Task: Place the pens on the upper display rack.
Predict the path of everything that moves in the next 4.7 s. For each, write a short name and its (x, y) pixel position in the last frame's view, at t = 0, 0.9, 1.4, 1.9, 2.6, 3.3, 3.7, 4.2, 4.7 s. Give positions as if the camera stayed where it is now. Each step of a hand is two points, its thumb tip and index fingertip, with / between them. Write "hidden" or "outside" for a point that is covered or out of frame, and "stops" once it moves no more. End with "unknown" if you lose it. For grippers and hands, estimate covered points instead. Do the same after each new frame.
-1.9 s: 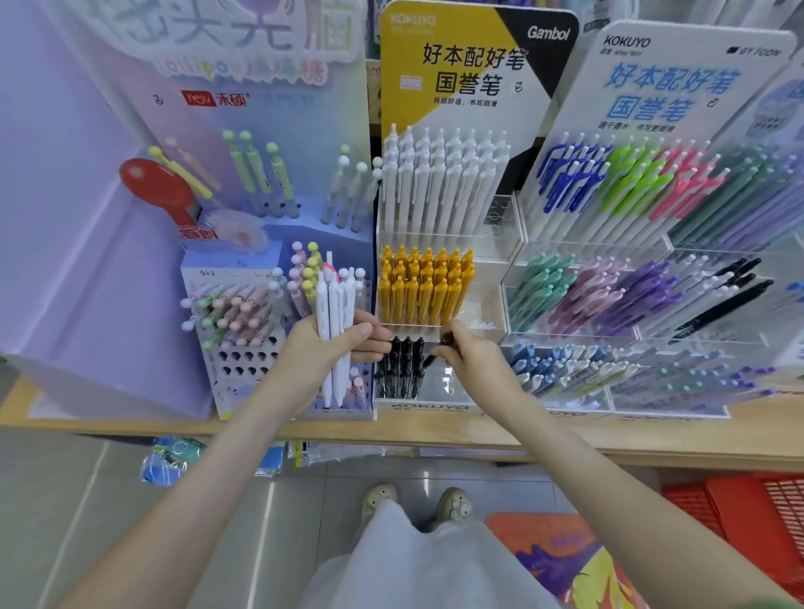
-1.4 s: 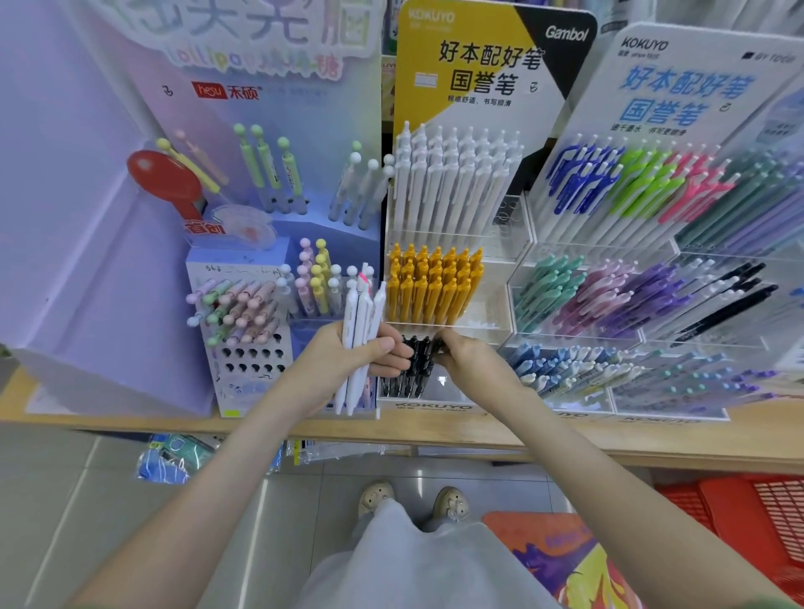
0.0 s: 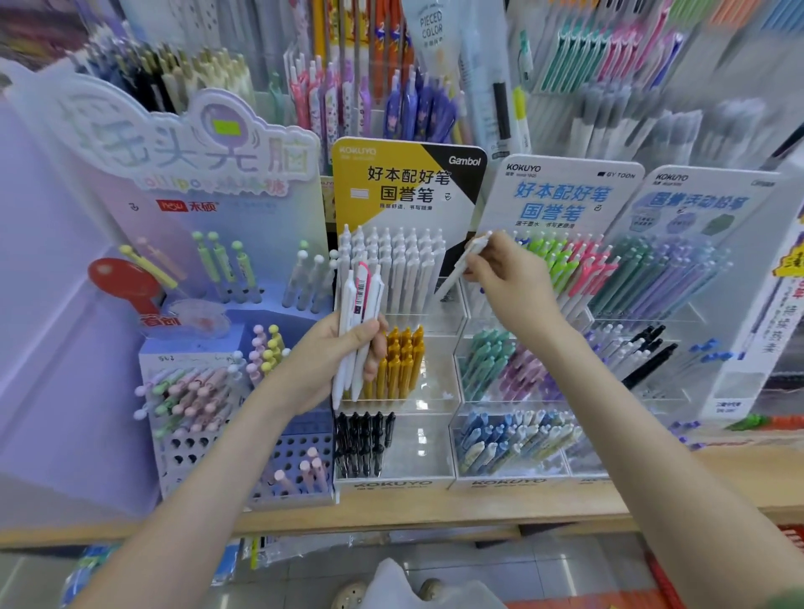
white pen: (460, 267) (443, 277) (437, 281) hidden hidden hidden hidden hidden hidden
white pen: (367, 329) (364, 314) (364, 306) (407, 303) (464, 250) (442, 270) hidden hidden hidden
white pen: (344, 337) (342, 324) (344, 318) (379, 316) (348, 278) (362, 295) (408, 308) (464, 308) (486, 304)
pink and white pen: (356, 316) (353, 302) (354, 299) (398, 295) (359, 256) (375, 278) (448, 276) (628, 283) (636, 282)
left hand: (382, 322)/(388, 330) (371, 305)/(384, 309) (371, 300)/(384, 302) (413, 304)/(429, 310) (388, 252)/(399, 257) (395, 280)/(416, 284) (445, 298)/(464, 302) (503, 300)/(516, 306) (523, 298)/(536, 301)
right hand: (473, 256)/(472, 260) (448, 268)/(454, 271) (442, 276)/(445, 282) (414, 283)/(420, 282) (469, 240)/(470, 245) (471, 236)/(459, 222) (468, 243)/(459, 252) (660, 265)/(646, 260) (660, 267)/(648, 262)

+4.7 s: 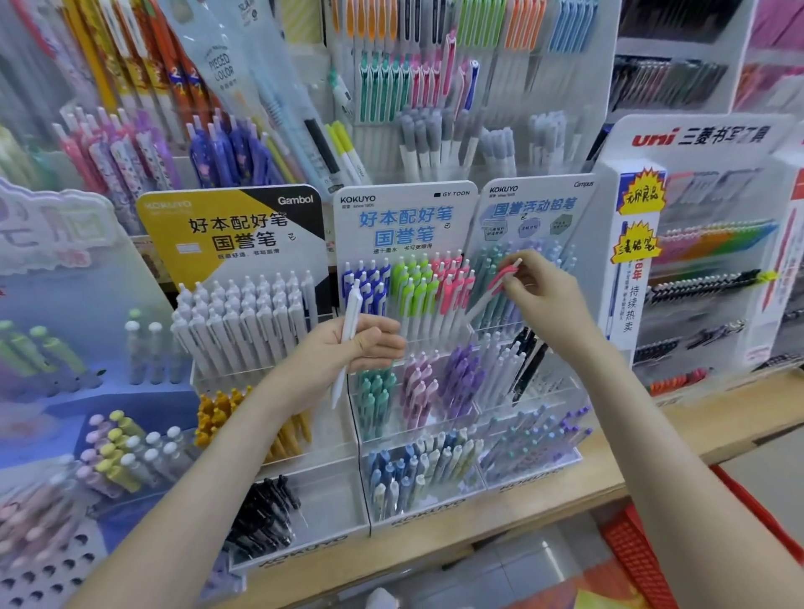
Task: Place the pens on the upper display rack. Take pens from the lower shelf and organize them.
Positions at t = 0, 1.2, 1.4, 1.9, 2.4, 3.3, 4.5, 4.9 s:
white pen: (345, 343) (291, 343) (287, 346) (276, 353) (329, 307) (310, 319) hidden hidden
pink and white pen: (490, 293) (388, 304) (390, 302) hidden hidden hidden hidden hidden
left hand: (379, 331)/(399, 330) (326, 328)/(348, 325) (323, 330)/(345, 327) (315, 342)/(340, 346) (262, 326)/(263, 293) (265, 325)/(264, 288) (735, 585)/(713, 569) (621, 507)/(609, 489)
right hand: (507, 275)/(495, 272) (396, 277)/(392, 270) (393, 277)/(389, 270) (286, 331)/(274, 321) (333, 291)/(346, 301) (320, 314)/(317, 291) (768, 567)/(759, 545) (638, 504)/(634, 488)

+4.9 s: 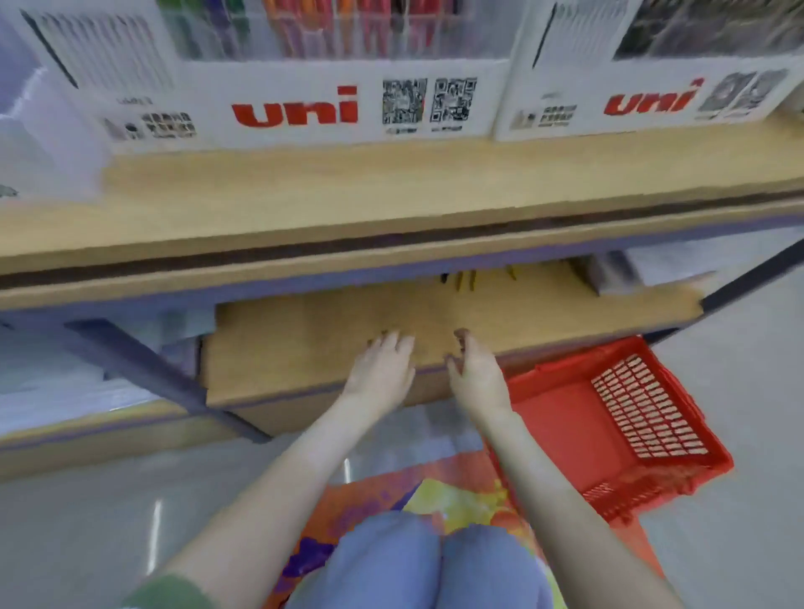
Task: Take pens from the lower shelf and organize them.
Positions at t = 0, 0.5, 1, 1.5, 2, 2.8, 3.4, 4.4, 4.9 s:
yellow pen: (513, 272) (513, 272) (513, 272) (511, 270) (482, 272) (395, 310) (366, 312) (394, 316) (311, 416)
yellow pen: (472, 280) (472, 280) (472, 315) (450, 310) (466, 308) (393, 315) (362, 318) (392, 321) (301, 422)
yellow pen: (459, 281) (459, 281) (465, 317) (444, 313) (459, 309) (385, 317) (356, 319) (387, 319) (294, 422)
black pen: (445, 278) (445, 278) (445, 278) (445, 278) (445, 278) (428, 279) (369, 306) (400, 312) (323, 411)
purple pen: hidden (431, 248) (431, 248) (431, 248) (431, 248) (431, 248) (429, 238) (417, 313) (346, 399)
purple pen: hidden (425, 240) (425, 240) (425, 240) (425, 240) (425, 240) (423, 237) (401, 296) (328, 389)
left hand: (411, 358)/(408, 334) (444, 314)/(435, 285) (464, 318)/(468, 309) (452, 302)/(453, 302) (469, 299)/(469, 297) (399, 305)/(398, 299) (379, 309)/(366, 296) (410, 313)/(411, 303) (343, 413)/(342, 405)
right hand: (451, 360)/(457, 339) (460, 286)/(463, 273) (471, 335)/(464, 316) (491, 290)/(492, 277) (495, 289)/(491, 287) (442, 295)/(438, 282) (409, 263)/(409, 250) (414, 320)/(410, 309) (342, 397)/(330, 403)

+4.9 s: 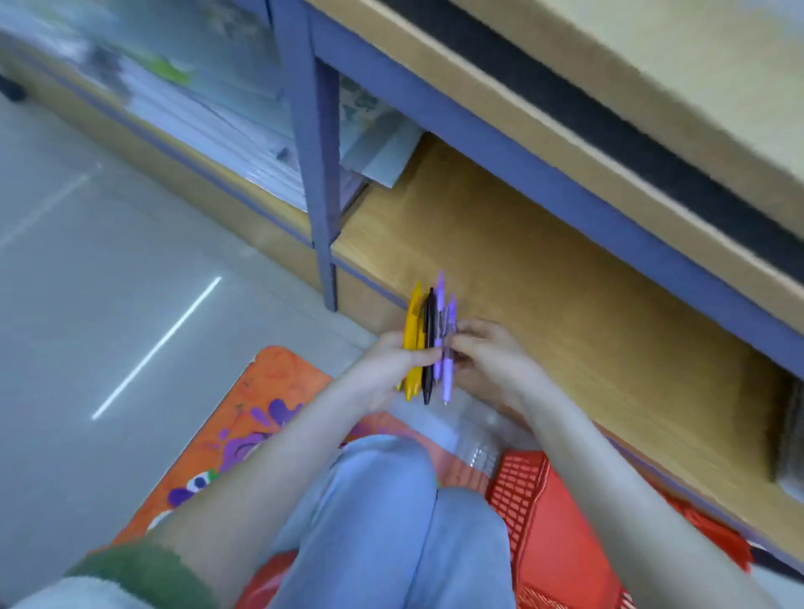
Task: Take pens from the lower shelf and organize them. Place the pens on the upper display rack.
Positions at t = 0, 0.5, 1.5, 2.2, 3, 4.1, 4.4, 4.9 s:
yellow pen: (413, 342) outside hidden hidden hidden hidden hidden hidden
yellow pen: (408, 337) outside hidden hidden hidden hidden hidden hidden
black pen: (428, 345) outside hidden hidden hidden hidden hidden hidden
purple pen: (450, 350) outside hidden hidden hidden hidden hidden hidden
purple pen: (440, 326) (53, 127) hidden hidden hidden hidden hidden hidden
left hand: (438, 360)/(444, 353) outside/(1, 231) unknown

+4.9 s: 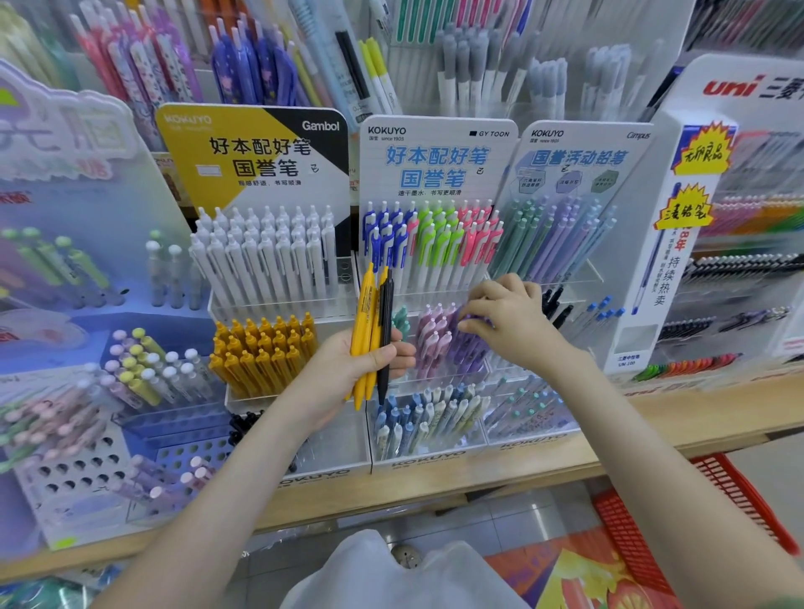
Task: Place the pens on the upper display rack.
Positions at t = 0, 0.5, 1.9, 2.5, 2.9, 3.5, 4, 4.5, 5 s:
yellow pen: (373, 334) (390, 333) (199, 423) (264, 390) (345, 318) (308, 358) hidden hidden hidden
yellow pen: (366, 337) (380, 339) (182, 431) (251, 397) (197, 339) (216, 377) (272, 365) (340, 307) (325, 320)
yellow pen: (359, 329) (372, 330) (168, 427) (239, 388) (184, 330) (205, 366) (262, 355) (224, 305) (259, 327)
black pen: (384, 337) (397, 339) (293, 432) hidden hidden hidden hidden hidden hidden
left hand: (393, 348)/(402, 337) (404, 353)/(413, 341) (216, 433)/(233, 423) (275, 405)/(294, 400) (225, 337)/(249, 320) (244, 375)/(270, 357) (295, 367)/(307, 377) (234, 312)/(250, 307) (260, 335)/(266, 317)
right hand: (460, 319)/(462, 316) (421, 302)/(424, 282) (296, 425)/(297, 412) (286, 355)/(268, 329) (356, 282)/(354, 272) (304, 354)/(310, 336) (296, 324)/(278, 300) (344, 280)/(347, 272) (323, 301)/(328, 298)

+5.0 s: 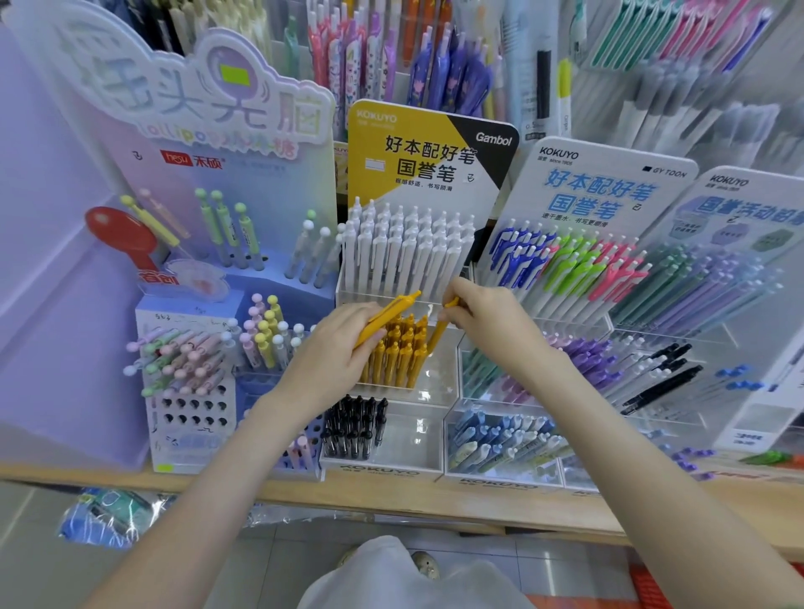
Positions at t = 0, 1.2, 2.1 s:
yellow pen: (383, 319) (472, 314) (430, 349)
left hand: (387, 327)/(388, 310) (420, 360)/(415, 312) (412, 354)/(406, 312)
right hand: (443, 307)/(448, 305) (494, 295)/(484, 286) (433, 344)/(430, 323)

